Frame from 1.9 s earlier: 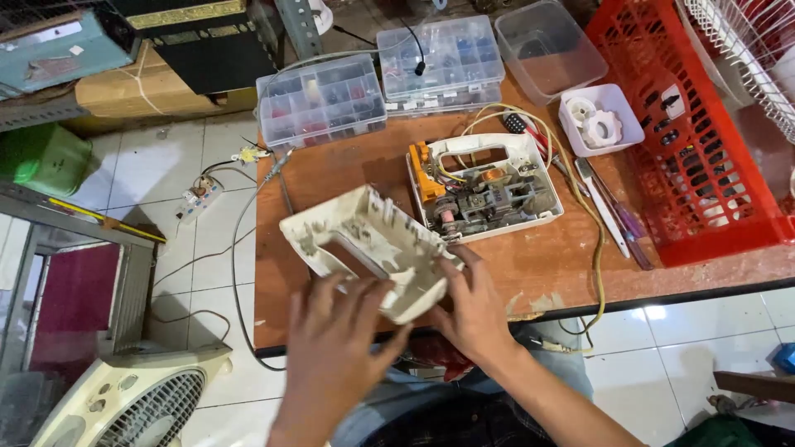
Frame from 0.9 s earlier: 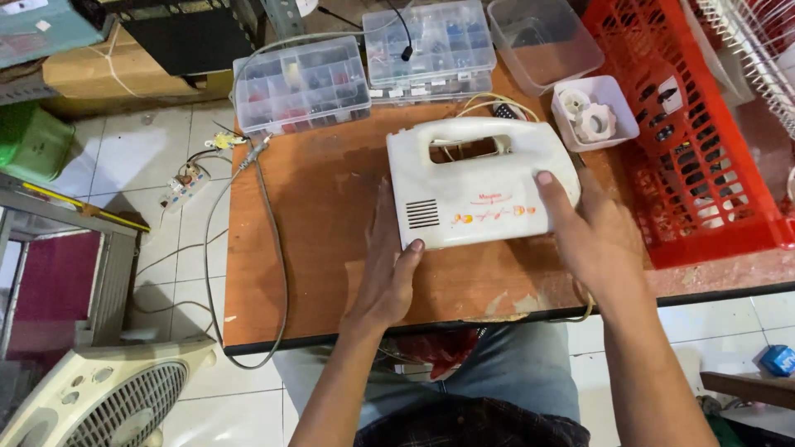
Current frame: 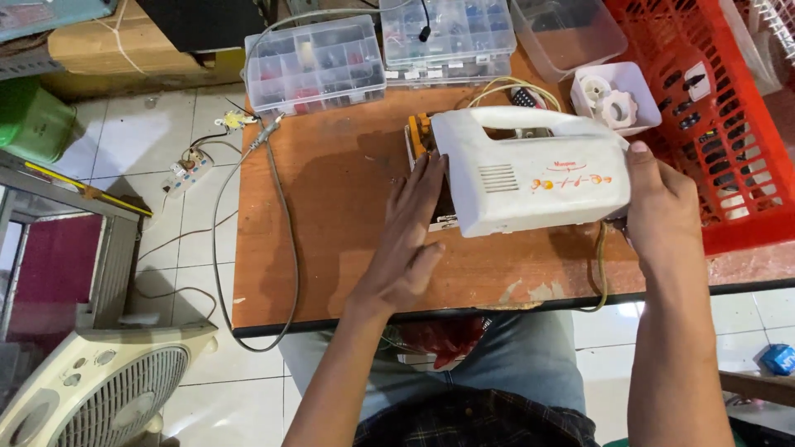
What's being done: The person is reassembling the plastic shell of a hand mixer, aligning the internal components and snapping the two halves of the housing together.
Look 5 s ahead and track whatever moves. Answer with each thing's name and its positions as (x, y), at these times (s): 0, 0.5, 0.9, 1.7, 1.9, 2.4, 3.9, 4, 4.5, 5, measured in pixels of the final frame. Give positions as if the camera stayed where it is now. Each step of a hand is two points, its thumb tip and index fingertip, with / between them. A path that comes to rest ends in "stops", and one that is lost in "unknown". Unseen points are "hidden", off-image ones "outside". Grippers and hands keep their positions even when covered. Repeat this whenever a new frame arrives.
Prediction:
white mixer shell cover: (532, 171) (504, 188) (496, 182) (502, 167) (504, 168) (487, 176) (494, 154) (494, 153) (489, 147) (481, 140)
left hand: (442, 240)/(441, 158) (458, 268)/(411, 190) (450, 257)/(404, 186) (456, 233)/(407, 163) (458, 229)/(408, 165) (463, 226)/(401, 178) (438, 209)/(409, 160) (432, 209)/(410, 159) (429, 212)/(407, 158) (431, 191)/(414, 163)
right hand: (639, 145)/(627, 196) (601, 184)/(588, 197) (585, 174)/(574, 178) (574, 168)/(576, 173) (579, 171)/(582, 162) (572, 163)/(579, 135) (561, 144)/(563, 127) (560, 146)/(573, 114) (467, 196)/(447, 127) (466, 167)/(449, 111)

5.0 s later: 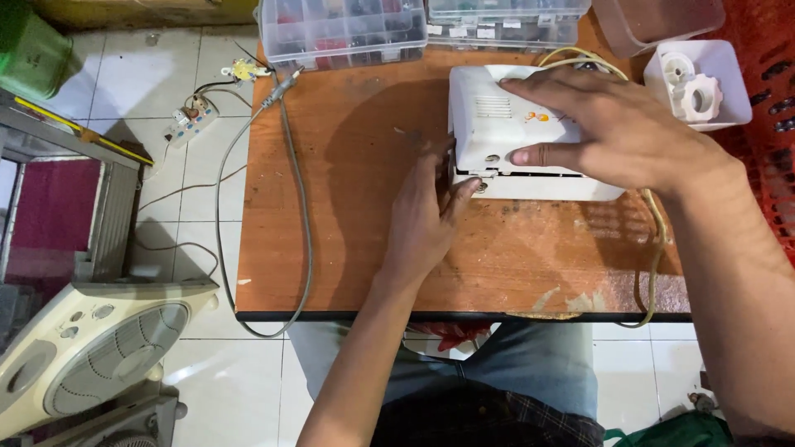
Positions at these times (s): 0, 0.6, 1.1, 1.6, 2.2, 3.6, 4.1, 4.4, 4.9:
white mixer shell cover: (534, 122) (536, 112) (563, 142) (563, 142) (563, 142) (563, 142) (554, 119) (552, 116) (551, 136)
left hand: (474, 182)/(455, 144) (474, 188)/(465, 175) (431, 185)/(435, 182) (437, 188)/(442, 174) (431, 188)/(436, 186) (483, 194)/(474, 177) (480, 196)/(472, 181) (476, 190)/(471, 178) (463, 202)/(462, 186)
right hand: (521, 158)/(506, 84) (527, 152)/(512, 75) (403, 352)/(393, 361) outside outside (488, 193)/(487, 188) (558, 202)/(569, 86) (572, 185)/(568, 62) (569, 210)/(565, 120)

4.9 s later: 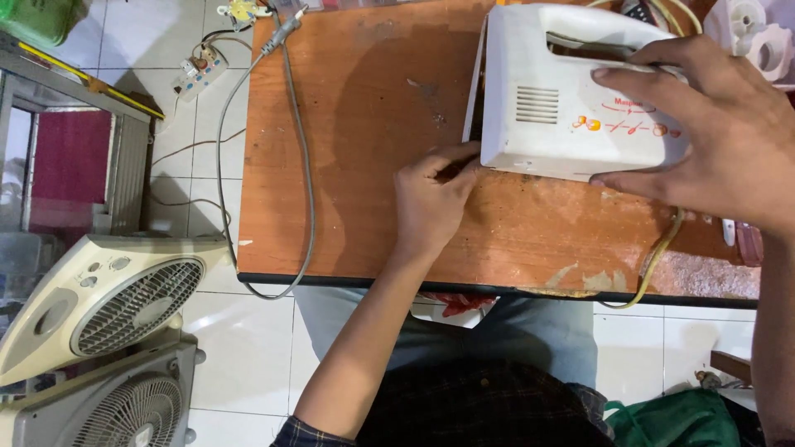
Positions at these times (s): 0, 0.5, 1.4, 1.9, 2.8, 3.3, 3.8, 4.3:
white mixer shell cover: (590, 92) (580, 101) (596, 94) (596, 108) (586, 91) (578, 91) stops
hand mixer body with motor and cord: (477, 114) (477, 114) (477, 114) (482, 116) (530, 163) (528, 152) (527, 158) (523, 161)
left hand: (483, 165)/(482, 147) (491, 162)/(470, 136) (498, 163)/(480, 143) (475, 158)/(458, 148) (488, 145)/(476, 128) (481, 146)/(480, 127) (487, 153)/(475, 119) (501, 154)/(476, 115)
right hand: (602, 178)/(610, 72) (602, 174)/(601, 84) (618, 173)/(620, 77) (615, 177)/(614, 100) (553, 167)/(583, 79) (547, 159)/(584, 71) (556, 161)/(580, 71) (540, 157)/(572, 72)

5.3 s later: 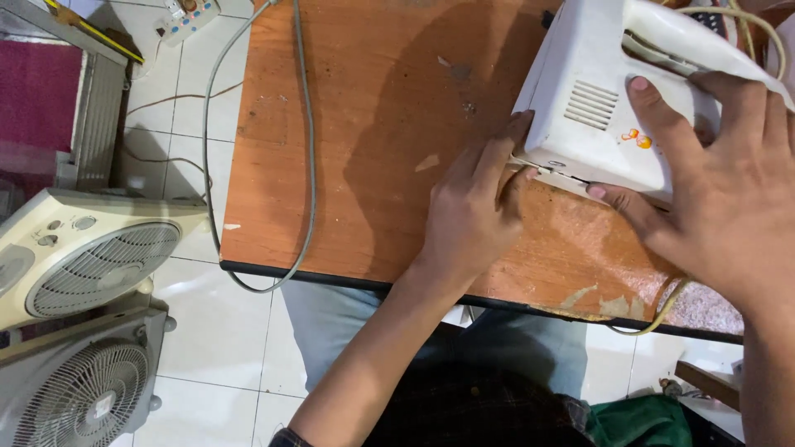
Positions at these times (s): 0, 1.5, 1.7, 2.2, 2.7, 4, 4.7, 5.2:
white mixer shell cover: (640, 106) (669, 117) (665, 116) (670, 116) (671, 118) (678, 119) (696, 118) (691, 150)
hand mixer body with motor and cord: (571, 185) (624, 201) (625, 203) (625, 200) (623, 202) (609, 199) (631, 202) (729, 32)
left hand: (523, 165)/(523, 134) (560, 177)/(557, 112) (571, 196)/(574, 108) (577, 189)/(570, 121) (569, 193)/(569, 123) (555, 143)/(537, 65) (628, 93)/(578, 48) (582, 199)/(577, 31)
right hand: (596, 192)/(644, 80) (673, 233)/(778, 133) (678, 232)/(780, 138) (664, 224)/(784, 135) (656, 229)/outside (660, 220)/(761, 150) (759, 194)/outside (673, 262)/outside

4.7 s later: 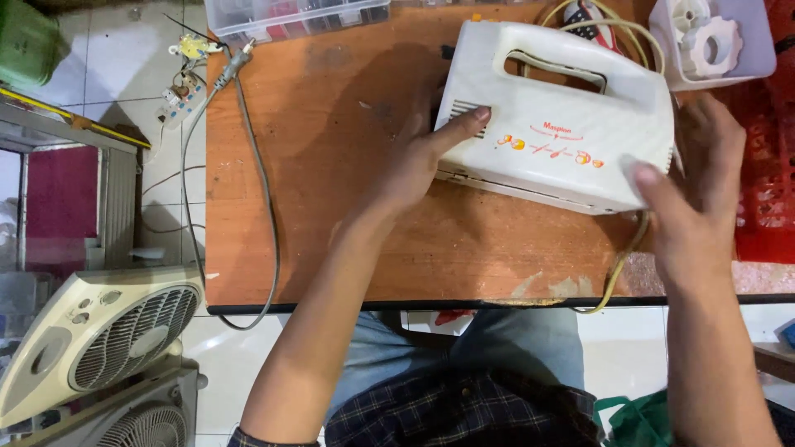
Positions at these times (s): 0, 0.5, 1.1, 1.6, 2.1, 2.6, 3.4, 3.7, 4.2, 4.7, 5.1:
white mixer shell cover: (556, 117) (553, 145) (531, 173) (531, 168) (533, 181) (503, 234) (407, 230) (415, 231) hidden hidden hidden
hand mixer body with motor and cord: (534, 195) (555, 46) (534, 117) (535, 113) (538, 128) (515, 157) (405, 124) (407, 127) (437, 149) (409, 139) (397, 138)
left hand: (481, 112)/(460, 77) (462, 203)/(435, 71) (451, 221)/(428, 100) (460, 214)/(429, 90) (461, 220)/(423, 101) (441, 205)/(416, 110) (390, 188)/(385, 176) (375, 195)/(373, 181) (388, 204)/(380, 200) (358, 148)/(348, 137) (346, 145)/(337, 134)
right hand: (631, 168)/(691, 96) (585, 241)/(669, 160) (563, 227)/(614, 90) (564, 227)/(620, 102) (559, 227)/(632, 104) (564, 210)/(608, 141) (474, 242)/(493, 191) (513, 192)/(538, 131) (506, 181)/(510, 126) (673, 180)/(676, 166) (657, 183)/(683, 154)

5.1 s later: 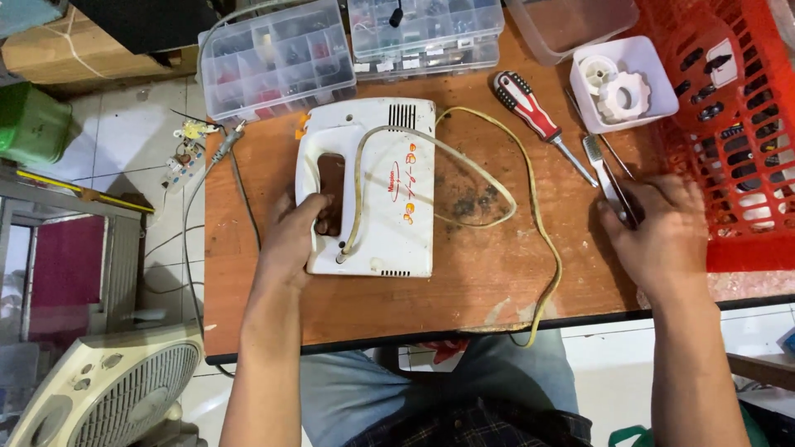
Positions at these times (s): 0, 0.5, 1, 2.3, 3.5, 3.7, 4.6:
hand mixer body with motor and cord: (370, 187) (373, 187) (391, 192) (368, 197) (387, 198) (378, 207) (380, 188)
white toothbrush: (609, 186) (641, 178) (450, 173) (445, 275) (448, 149) (417, 52) (409, 42)
left hand: (325, 198)/(319, 188) (327, 199)/(325, 185) (339, 209)/(330, 208) (394, 268)/(345, 192) (427, 296)/(366, 198) (402, 302)/(357, 209) (398, 263)/(374, 189)
right hand: (605, 207)/(621, 181) (663, 197)/(668, 176) (503, 180)/(476, 149) (481, 267)/(469, 263) (489, 200)/(477, 199) (479, 93)/(461, 105) (479, 115)/(461, 112)

